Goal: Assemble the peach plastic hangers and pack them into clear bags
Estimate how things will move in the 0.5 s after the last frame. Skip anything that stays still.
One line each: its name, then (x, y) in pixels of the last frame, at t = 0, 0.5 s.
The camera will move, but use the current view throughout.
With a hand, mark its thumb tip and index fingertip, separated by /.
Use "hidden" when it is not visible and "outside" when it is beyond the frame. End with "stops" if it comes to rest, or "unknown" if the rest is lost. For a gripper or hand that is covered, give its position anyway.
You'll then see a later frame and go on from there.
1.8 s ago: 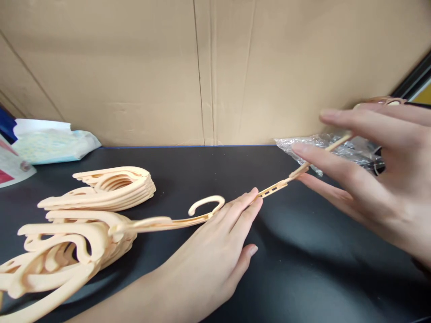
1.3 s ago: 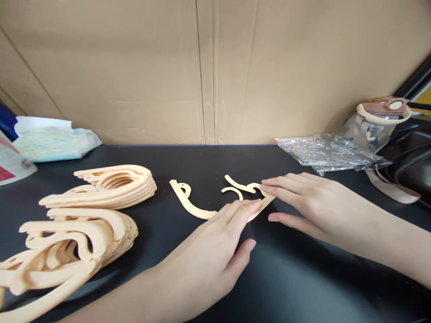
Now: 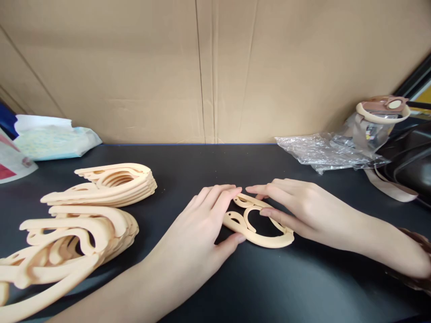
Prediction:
peach folding plastic hanger: (260, 224) (254, 235)
left hand: (237, 231)/(244, 195) (258, 275)/(248, 198)
right hand: (263, 211)/(246, 196) (263, 204)/(250, 177)

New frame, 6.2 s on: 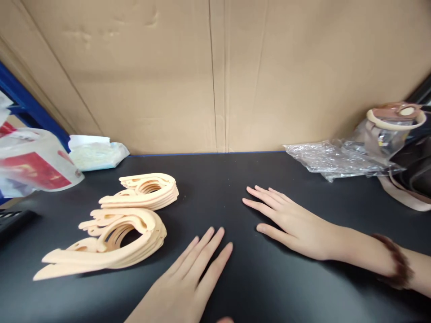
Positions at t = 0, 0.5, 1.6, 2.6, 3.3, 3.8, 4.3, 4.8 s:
clear plastic bag: (331, 160) (331, 160) (281, 200) (268, 235) (264, 230) (277, 244) (281, 250) (282, 246)
right hand: (258, 227)/(244, 201) (251, 213)/(242, 187) (316, 173)/(291, 151) (286, 210)/(290, 196) (279, 236)/(255, 200) (270, 249)/(248, 201) (275, 286)/(241, 226) (277, 284)/(240, 215)

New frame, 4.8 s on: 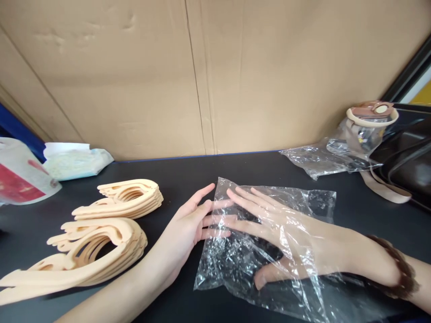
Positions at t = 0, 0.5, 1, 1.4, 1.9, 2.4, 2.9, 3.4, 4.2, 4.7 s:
clear plastic bag: (269, 249) (264, 258) (262, 259) (248, 240) (266, 243) (262, 230) (258, 232) (260, 228) (263, 229) (257, 224)
left hand: (216, 201)/(216, 186) (214, 195)/(219, 186) (209, 188)/(220, 194) (189, 186)/(199, 186) (226, 211)/(218, 187) (224, 209)/(211, 188) (223, 211)/(211, 190) (221, 211)/(209, 191) (220, 210)/(211, 192) (218, 209)/(208, 191)
right hand: (259, 291)/(222, 220) (263, 315)/(221, 232) (266, 314)/(220, 231) (263, 250)/(234, 210) (273, 230)/(249, 225) (264, 177)/(264, 197) (259, 186)/(265, 200) (264, 183)/(265, 192) (264, 175)/(265, 179) (262, 185)/(265, 164)

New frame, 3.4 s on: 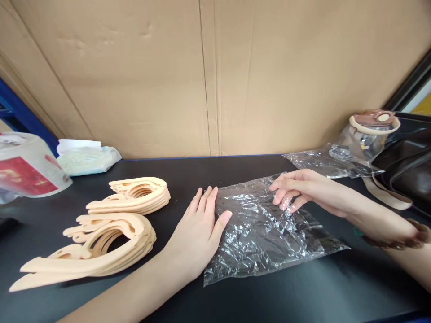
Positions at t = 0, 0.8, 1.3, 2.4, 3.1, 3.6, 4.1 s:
peach folding plastic hanger: (133, 191) (133, 191) (133, 191) (133, 191) (230, 151) (310, 179) hidden
right hand: (270, 184)/(270, 193) (270, 177)/(270, 180) (268, 186)/(270, 166) (134, 209)/(130, 168) (234, 168)/(234, 133) (317, 185)/(317, 168) unknown

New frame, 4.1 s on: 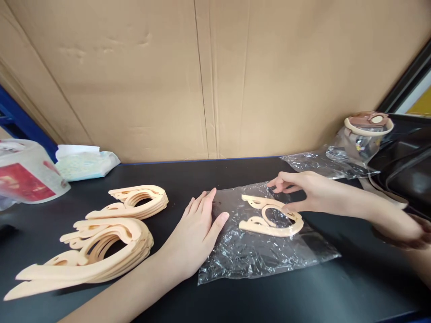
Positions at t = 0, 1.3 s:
clear plastic bag: (259, 233) (247, 227)
left hand: (226, 210)/(215, 192) (229, 223)/(215, 191)

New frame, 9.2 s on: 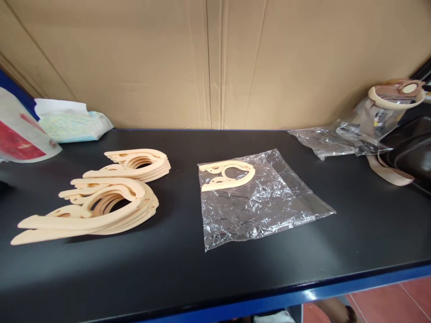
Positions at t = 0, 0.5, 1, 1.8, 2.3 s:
peach folding plastic hanger: (131, 162) (131, 162) (131, 162) (197, 122) (305, 162)

